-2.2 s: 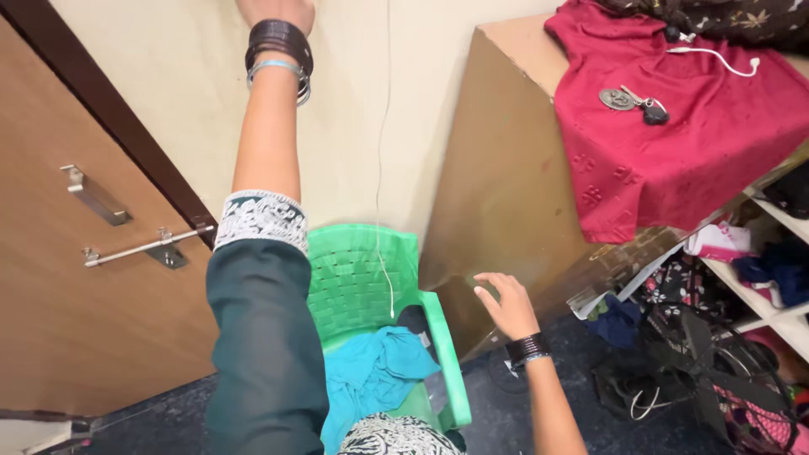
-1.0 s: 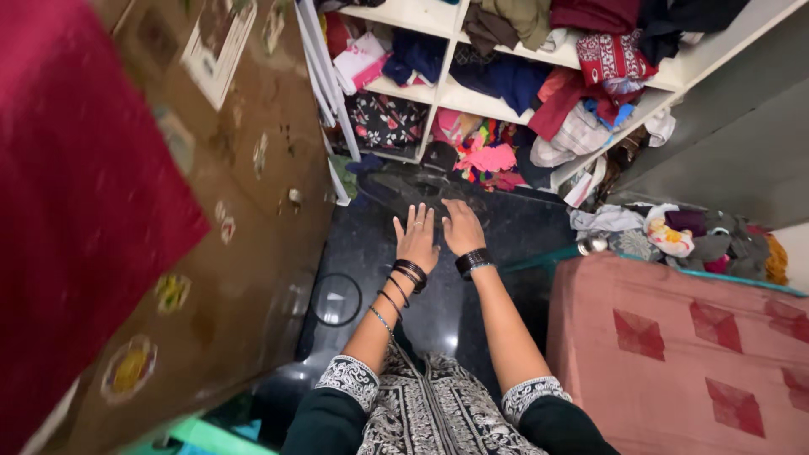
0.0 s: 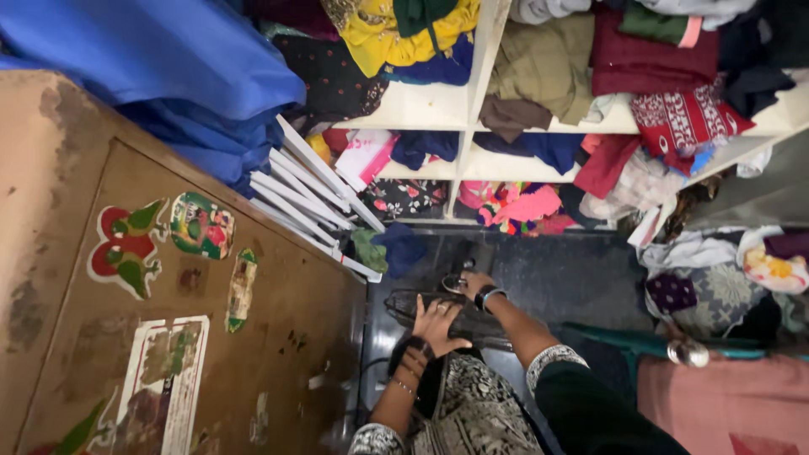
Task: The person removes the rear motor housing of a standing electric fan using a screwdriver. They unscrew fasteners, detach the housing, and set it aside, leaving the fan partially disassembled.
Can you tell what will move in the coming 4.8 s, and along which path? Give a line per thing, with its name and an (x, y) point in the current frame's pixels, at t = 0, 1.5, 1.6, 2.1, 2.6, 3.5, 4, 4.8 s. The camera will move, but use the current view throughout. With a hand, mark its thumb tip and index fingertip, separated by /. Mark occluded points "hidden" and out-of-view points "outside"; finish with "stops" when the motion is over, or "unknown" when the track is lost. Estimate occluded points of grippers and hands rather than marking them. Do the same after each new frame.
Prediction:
black standing electric fan: (453, 306) hidden hidden hidden hidden hidden outside outside

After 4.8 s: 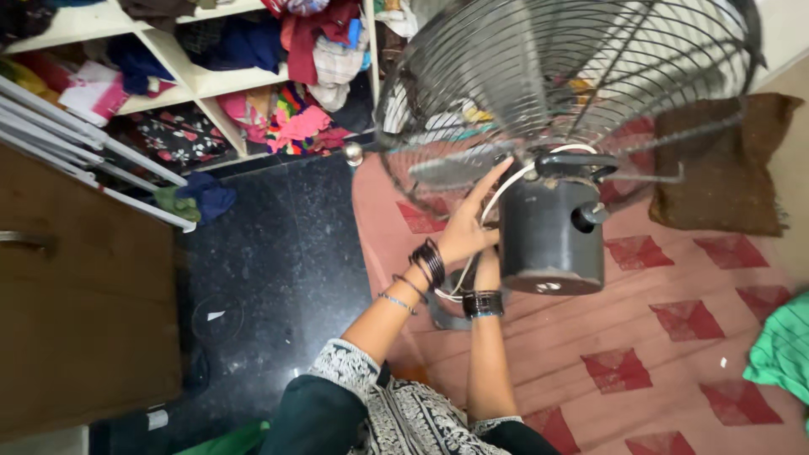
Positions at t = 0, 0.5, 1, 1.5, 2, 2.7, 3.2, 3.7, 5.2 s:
black standing electric fan: (546, 171) (568, 180) (587, 183) (570, 174) (557, 168) (546, 148) (562, 145) (566, 154) (567, 168)
white power cord: (490, 209) (487, 219) (495, 250) (470, 239) (458, 237) (462, 251) (474, 255) (477, 259) (507, 149)
left hand: (512, 231)/(509, 161) (485, 227)/(493, 201) (450, 277)/(446, 260) (457, 275)/(454, 273) (453, 272)/(453, 256) (415, 271)/(418, 276) (410, 287)/(403, 281) (471, 303)/(464, 297) (486, 180)/(499, 176)
right hand: (484, 234)/(494, 224) (489, 254)/(490, 250) (503, 237)/(508, 246) (498, 249)/(511, 241) (481, 233)/(497, 230) (477, 215)/(527, 201) (483, 222)/(533, 206) (482, 224)/(521, 217) (539, 243)/(545, 230)

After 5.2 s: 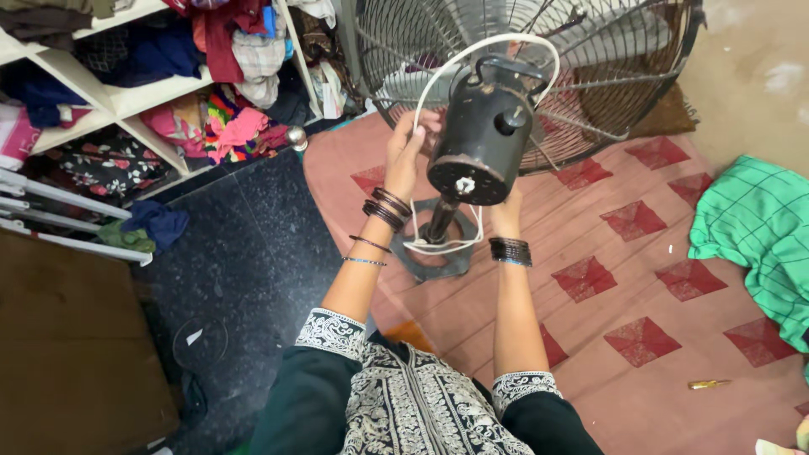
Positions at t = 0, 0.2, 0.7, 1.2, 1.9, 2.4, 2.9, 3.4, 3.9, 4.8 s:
black standing electric fan: (493, 101) (499, 107) (490, 109) (481, 111) (481, 111) (475, 107) (476, 118) (474, 122) (486, 113) (490, 105)
white power cord: (430, 88) (469, 77) (474, 100) (433, 139) (349, 204) (358, 279) stops
left hand: (421, 128)/(432, 121) (438, 120)/(454, 111) (441, 137)/(456, 124) (399, 165)/(409, 155) (304, 246)/(287, 216) (440, 207)/(390, 151) (438, 198)/(405, 128) (396, 175)/(378, 102) (415, 160)/(390, 92) (440, 169)/(390, 109)
right hand: (488, 181)/(490, 169) (485, 181)/(486, 171) (488, 178)/(488, 169) (534, 205)/(520, 194) (461, 254)/(459, 252) (504, 186)/(513, 163) (511, 143)/(509, 115) (475, 196)/(482, 175) (449, 206)/(462, 184) (448, 183)/(461, 176)

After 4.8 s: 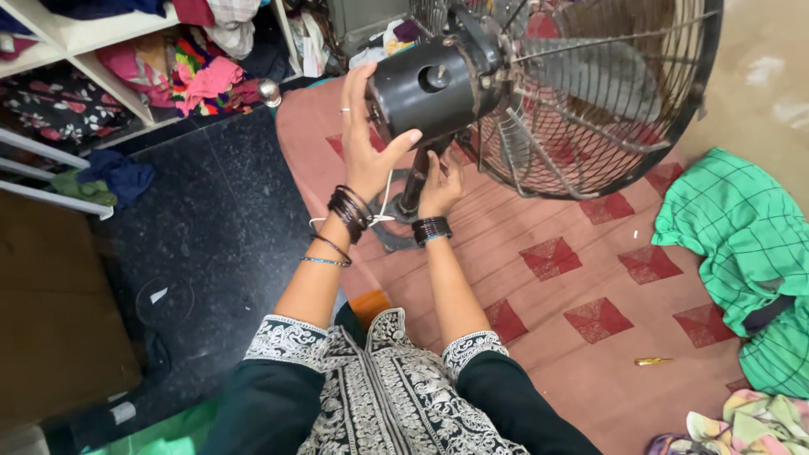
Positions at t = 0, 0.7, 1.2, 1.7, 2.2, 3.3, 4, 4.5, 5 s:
black standing electric fan: (480, 76) (467, 78) (459, 92) (455, 81) (455, 95) (431, 127) (448, 67) (469, 93) (443, 94)
left hand: (419, 133)/(369, 65) (430, 126)/(373, 62) (433, 129)/(366, 76) (435, 158)/(389, 114) (391, 146)/(364, 90) (369, 141)/(331, 78) (420, 125)/(369, 67) (422, 186)/(397, 85) (433, 183)/(393, 106)
right hand: (433, 155)/(446, 148) (425, 199)/(442, 175) (455, 234)/(463, 218) (476, 201)/(497, 181) (586, 179)/(627, 168) (435, 305)/(508, 298) (428, 176)/(455, 152) (427, 160)/(448, 136) (431, 169)/(440, 144)

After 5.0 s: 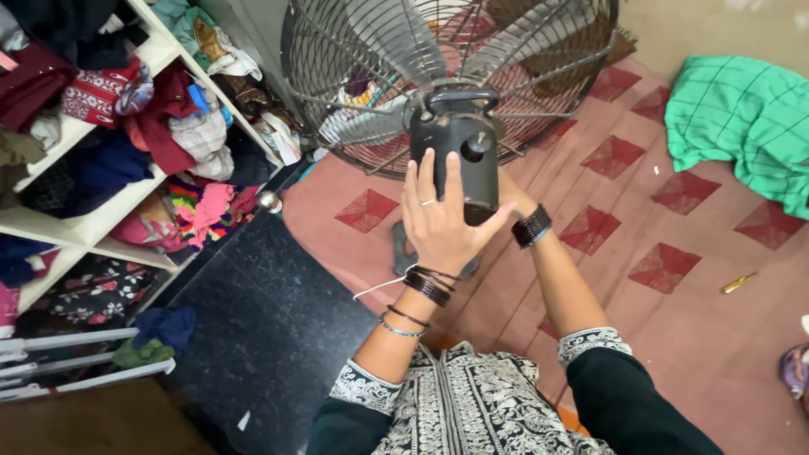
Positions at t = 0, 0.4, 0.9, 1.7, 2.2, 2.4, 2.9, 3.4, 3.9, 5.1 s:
black standing electric fan: (453, 116) (448, 114) (442, 99) (460, 96) (466, 94) (462, 95) (460, 101) (462, 102) (472, 100) (454, 106)
left hand: (509, 201)/(453, 152) (516, 191)/(463, 150) (520, 174)/(468, 138) (512, 174)/(473, 135) (514, 181)/(479, 140) (511, 180)/(475, 140) (507, 187)/(471, 148) (508, 189)/(469, 149) (509, 191)/(473, 146) (510, 188)/(469, 154)
right hand: (471, 186)/(468, 160) (456, 173)/(446, 150) (445, 167)/(437, 141) (458, 172)/(458, 153) (459, 161)/(451, 140) (465, 166)/(466, 146) (458, 162)/(456, 141) (487, 159)/(478, 159) (496, 148)/(489, 156) (465, 157)/(463, 155)

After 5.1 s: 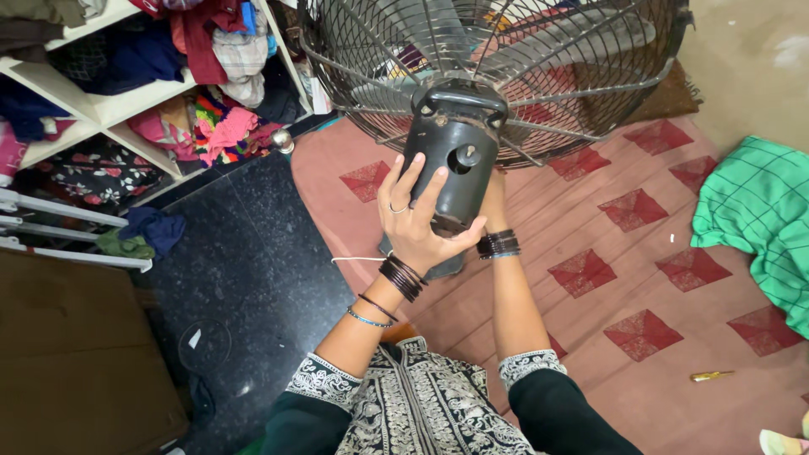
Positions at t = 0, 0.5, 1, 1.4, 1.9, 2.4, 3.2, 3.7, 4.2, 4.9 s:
right hand: (462, 170)/(463, 167) (479, 178)/(478, 167) (476, 180)/(475, 166) (478, 175)/(477, 161) (471, 182)/(475, 163) (476, 179)/(478, 160) (472, 177)/(471, 166) (476, 176)/(474, 170) (478, 176)/(483, 160) (480, 172)/(481, 165)

